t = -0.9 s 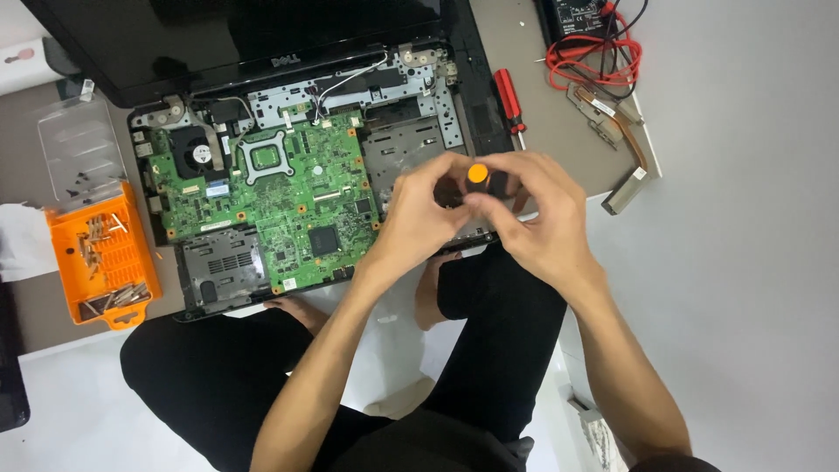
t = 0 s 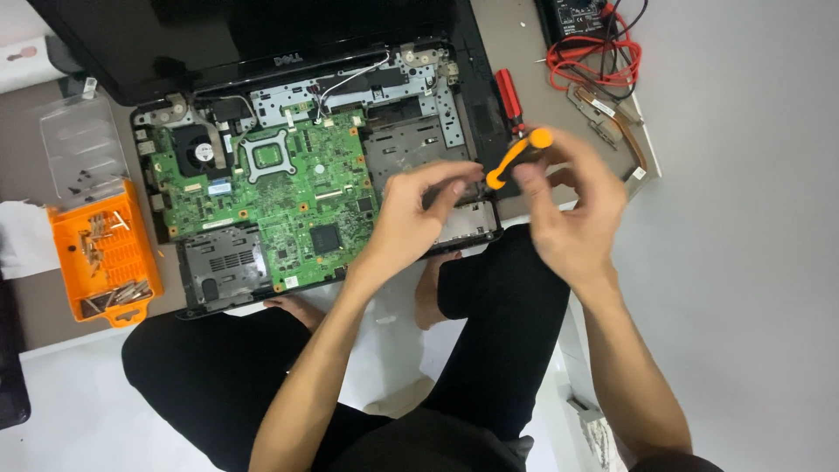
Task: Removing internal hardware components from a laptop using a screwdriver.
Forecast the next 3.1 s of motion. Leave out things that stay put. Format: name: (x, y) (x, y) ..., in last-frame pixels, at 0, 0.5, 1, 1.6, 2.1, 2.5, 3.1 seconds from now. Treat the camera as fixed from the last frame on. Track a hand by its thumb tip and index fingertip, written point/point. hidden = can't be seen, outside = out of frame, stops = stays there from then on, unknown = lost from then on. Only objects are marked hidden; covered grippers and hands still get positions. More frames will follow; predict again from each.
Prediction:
orange and black screwdriver: (516, 159) (437, 134) (251, 157) (358, 121) (556, 159) (527, 222) (518, 239)
tiny laptop screw: hidden (374, 188) (221, 222) hidden hidden hidden hidden
left hand: (462, 184)/(481, 165) (358, 203)/(355, 181) (225, 229)/(232, 222) (51, 198)/(61, 212) (52, 184)/(62, 184) (348, 235)/(345, 223) (424, 261)/(414, 230)
right hand: (520, 162)/(533, 122) (461, 122)/(459, 107) (260, 142)/(272, 127) (376, 106)/(387, 111) (578, 139)/(572, 144) (488, 226)/(494, 196) (489, 250)/(484, 206)

